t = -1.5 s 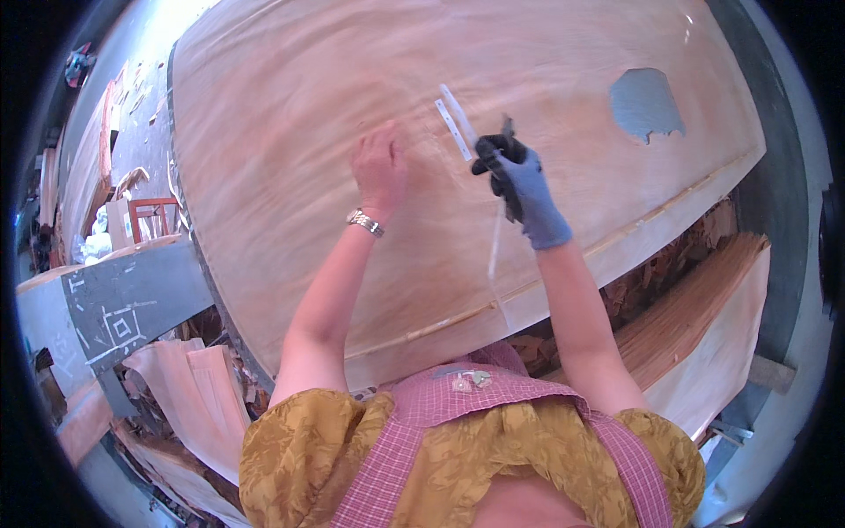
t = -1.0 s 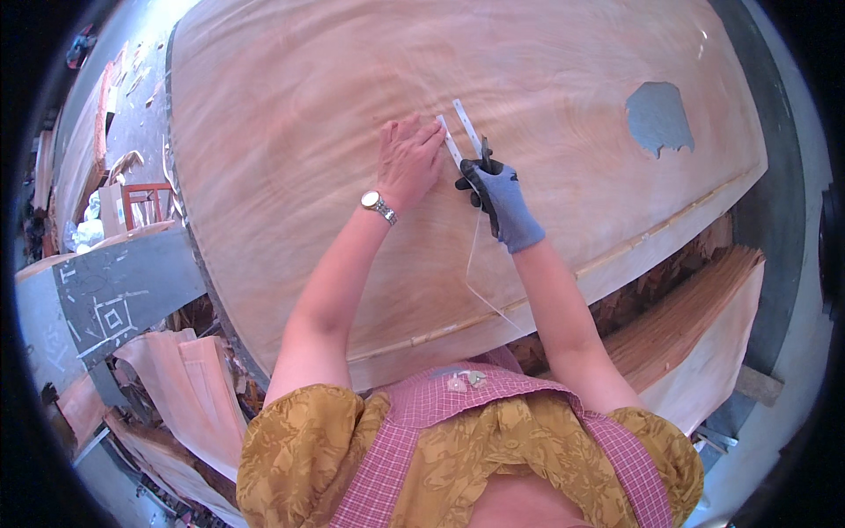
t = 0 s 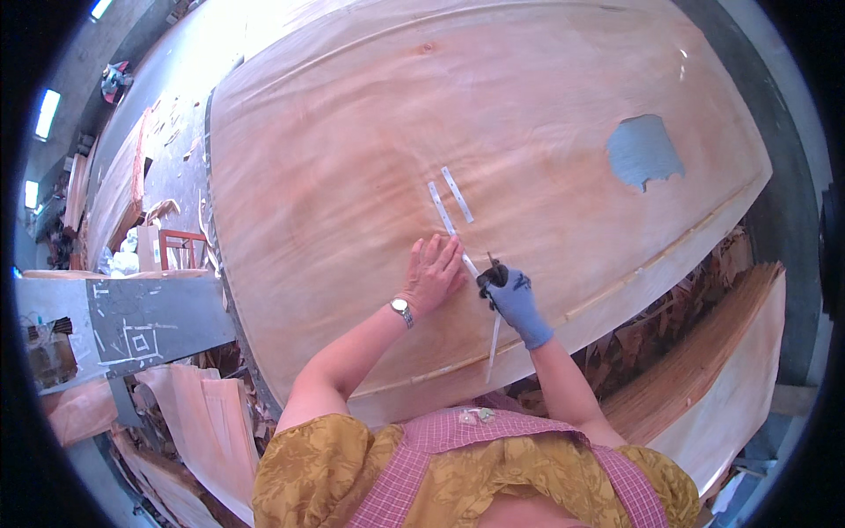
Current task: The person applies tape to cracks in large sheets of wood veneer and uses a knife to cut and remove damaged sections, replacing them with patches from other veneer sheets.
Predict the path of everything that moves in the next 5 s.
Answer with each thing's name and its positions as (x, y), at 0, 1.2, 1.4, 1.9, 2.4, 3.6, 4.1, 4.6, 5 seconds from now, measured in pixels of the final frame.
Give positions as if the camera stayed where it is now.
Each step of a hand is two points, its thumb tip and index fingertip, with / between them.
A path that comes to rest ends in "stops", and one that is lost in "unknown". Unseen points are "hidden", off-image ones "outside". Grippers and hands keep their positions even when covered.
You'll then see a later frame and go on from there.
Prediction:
utility knife: (495, 268) (537, 391) (512, 366) (524, 362) (537, 341) (672, 483) (676, 447) (774, 363) (790, 173)
long white tape strip: (496, 317) (533, 365) (584, 369) (576, 372) (591, 362) (631, 358) (769, 306) (692, 146) (578, 269)
veneer patch sheet: hidden (549, 318) (549, 318) (549, 318) (551, 317) (707, 420) (769, 353) (786, 170) (700, 102)
left hand: (460, 273)/(460, 247) (606, 250)/(615, 236) (616, 250)/(613, 229) (615, 253)/(612, 229) (619, 252)/(618, 228) (713, 357)/(705, 354) unknown
right hand: (483, 274)/(485, 276) (533, 388)/(530, 386) (510, 368)/(508, 365) (521, 361)/(524, 360) (532, 338)/(530, 339) (670, 474)/(670, 471) (675, 440)/(682, 440) (772, 350)/(781, 371) (789, 171)/(794, 158)

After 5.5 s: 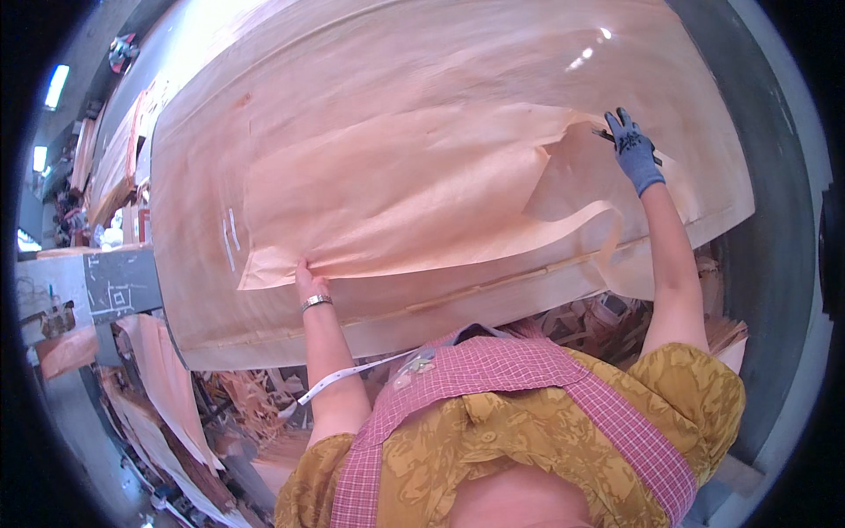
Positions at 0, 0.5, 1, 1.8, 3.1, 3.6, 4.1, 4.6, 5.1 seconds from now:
utility knife: (613, 139) (493, 132) (388, 170) (312, 169) (462, 247) (535, 150) (576, 83) (321, 181) (341, 164)
long white tape strip: (350, 371) (370, 383) (338, 349) (337, 304) (385, 334) (383, 335) (387, 328) (369, 348) (323, 321)
veneer patch sheet: (409, 185) (411, 202) (400, 208) (434, 216) stops
left hand: (301, 254)/(310, 256) (298, 268)/(309, 267) (319, 208)/(303, 197) (301, 179)/(298, 164) (417, 180)/(397, 158) (415, 183)/(397, 159) (420, 181)/(400, 157) (404, 192)/(390, 184) (350, 188)/(320, 154)
right hand: (622, 138)/(610, 111) (494, 146)/(503, 140) (396, 177)/(401, 170) (319, 178)/(322, 168) (481, 247)/(475, 241) (540, 150)/(533, 153) (574, 83)/(570, 78) (327, 177)/(328, 171) (350, 165)/(348, 157)

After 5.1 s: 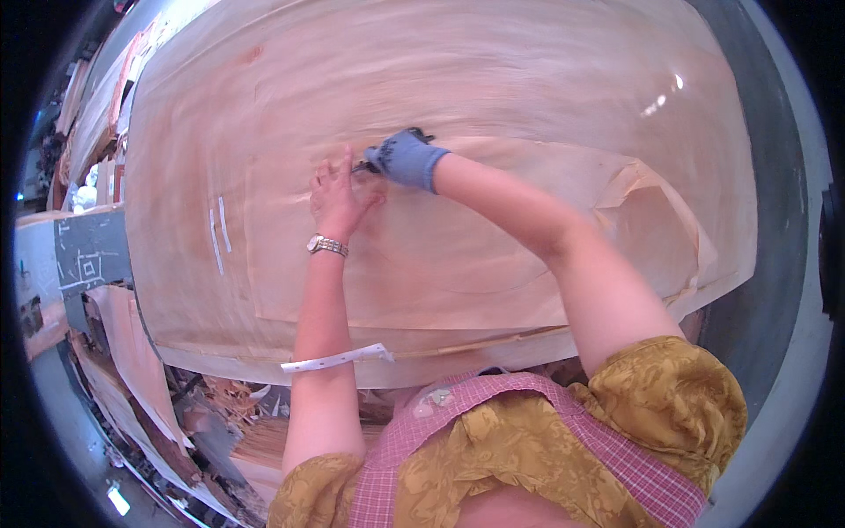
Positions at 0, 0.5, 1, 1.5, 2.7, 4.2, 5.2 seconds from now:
utility knife: (370, 166) (578, 161) (634, 168) (578, 233) (508, 217) (647, 209) (651, 204)
long white tape strip: (338, 359) (320, 351) (318, 347) (327, 337) (340, 513) (595, 248) (625, 257)
veneer patch sheet: (442, 224) (442, 224) (442, 224) (442, 224) (448, 186) (463, 201) (471, 212)
narrow veneer strip: hidden (681, 209) (693, 201) (678, 186) stops
wide curved veneer offcut: hidden hidden hidden hidden (325, 329) (511, 351) (511, 351)
left hand: (376, 198)/(344, 149) (362, 201)/(344, 155) (354, 206)/(333, 160) (360, 198)/(330, 148) (295, 415)/(295, 411) (435, 192)/(422, 161) (624, 162)/(621, 162)
right hand: (382, 169)/(380, 159) (588, 166)/(586, 159) (633, 176)/(639, 164) (583, 244)/(582, 231) (525, 226)/(518, 210) (627, 211)/(619, 210) (638, 215)/(628, 198)

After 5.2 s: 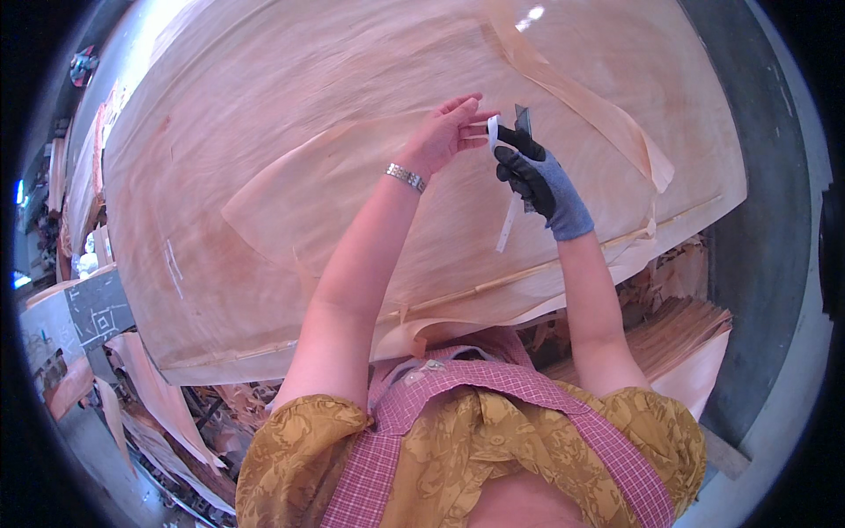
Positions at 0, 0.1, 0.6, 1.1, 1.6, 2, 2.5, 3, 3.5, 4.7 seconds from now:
utility knife: (523, 132) (520, 133) (509, 137) (516, 136) (514, 135) (422, 119) (310, 137) (344, 133) (469, 185) (226, 175)
long white tape strip: (510, 205) (512, 204) (505, 203) (502, 180) (532, 185) (414, 150) (345, 195) (334, 160) (442, 202) (240, 193)
left hand: (469, 96)/(483, 97) (475, 96)/(486, 106) (471, 109)/(478, 111) (429, 109)/(433, 73) (473, 163)/(479, 122) (361, 159)/(345, 126) (306, 173)/(301, 150) (307, 167)/(301, 148) (300, 159)/(289, 137) (259, 217)/(236, 204)
right hand: (500, 149)/(495, 134) (499, 151)/(492, 135) (493, 158)/(486, 150) (498, 145)/(493, 151) (517, 144)/(527, 140) (405, 145)/(410, 148) (300, 154)/(308, 163) (335, 156)/(349, 163) (450, 206)/(457, 210) (231, 193)/(239, 187)

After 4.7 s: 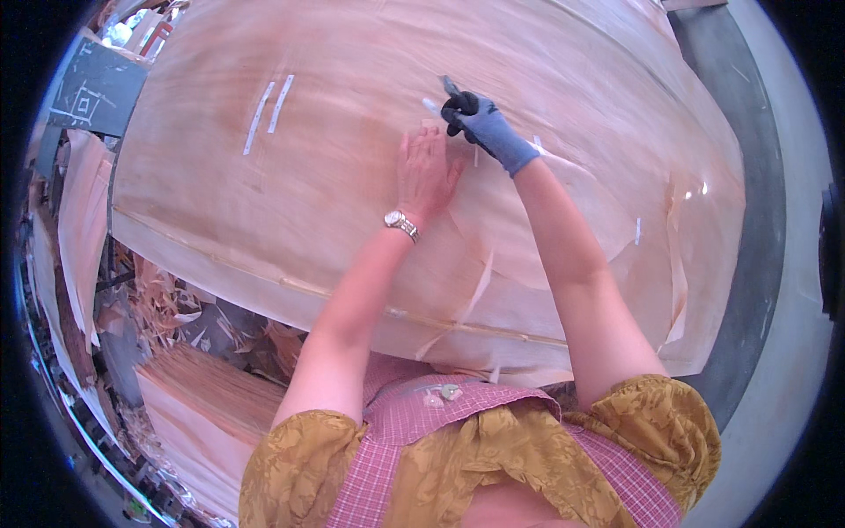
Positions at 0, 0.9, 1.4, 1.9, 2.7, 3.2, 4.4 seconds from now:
utility knife: (454, 94) (480, 172) (472, 188) (563, 242) (635, 117) (630, 295) (520, 359)
long white tape strip: (449, 121) (452, 185) (463, 228) (472, 266) (463, 275) (272, 242) (269, 339)
large veneer sheet: (383, 132) (383, 132) (383, 132) (383, 132) (383, 132) (383, 132) (425, 194)
narrow veneer strip: (677, 271) (677, 271) (677, 271) (677, 271) (654, 92) (488, 223) (488, 223)
left hand: (455, 161)/(442, 128) (422, 141)/(409, 109) (455, 230)/(451, 207) (498, 206)/(488, 175) (507, 236)/(508, 200) (300, 185)/(278, 150) (257, 273)/(241, 281)
right hand: (445, 113)/(448, 114) (476, 193)/(471, 197) (475, 198)/(483, 195) (546, 260)/(556, 238) (635, 124)/(637, 125) (629, 301)/(641, 298) (521, 359)/(530, 347)

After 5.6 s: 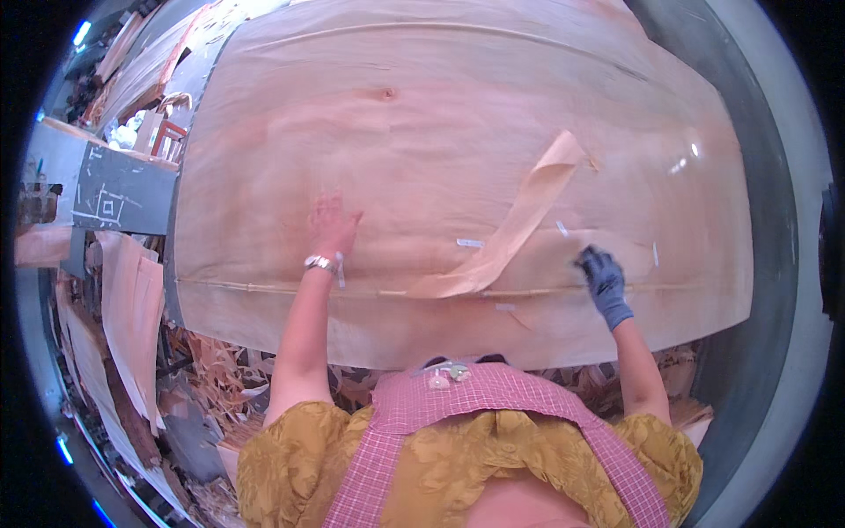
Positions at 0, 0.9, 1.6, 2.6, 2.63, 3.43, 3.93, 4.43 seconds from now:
utility knife: (581, 259) (629, 252) (542, 167) (468, 171) (468, 172) (450, 129) (393, 139) (386, 157)
long white tape strip: (339, 269) (346, 316) (409, 273) (359, 210) (359, 211) (364, 213) (365, 210) (371, 205)
large veneer sheet: (442, 198) (440, 223) (438, 232) stops
narrow veneer strip: (518, 231) (518, 231) (467, 211) (382, 135) (381, 135) (380, 136) (373, 136) (366, 137)
left hand: (356, 212)/(334, 193) (365, 271)/(339, 242) (475, 242)/(467, 221) (364, 162)/(362, 145) (365, 161)/(362, 145) (378, 161)/(361, 142) (370, 158)/(358, 144) (359, 157)/(352, 143)
right hand: (588, 265)/(586, 251) (630, 256)/(631, 245) (545, 172)/(550, 167) (487, 166)/(475, 149) (486, 167)/(475, 150) (448, 148)/(458, 132) (407, 145)/(407, 138) (402, 165)/(401, 157)

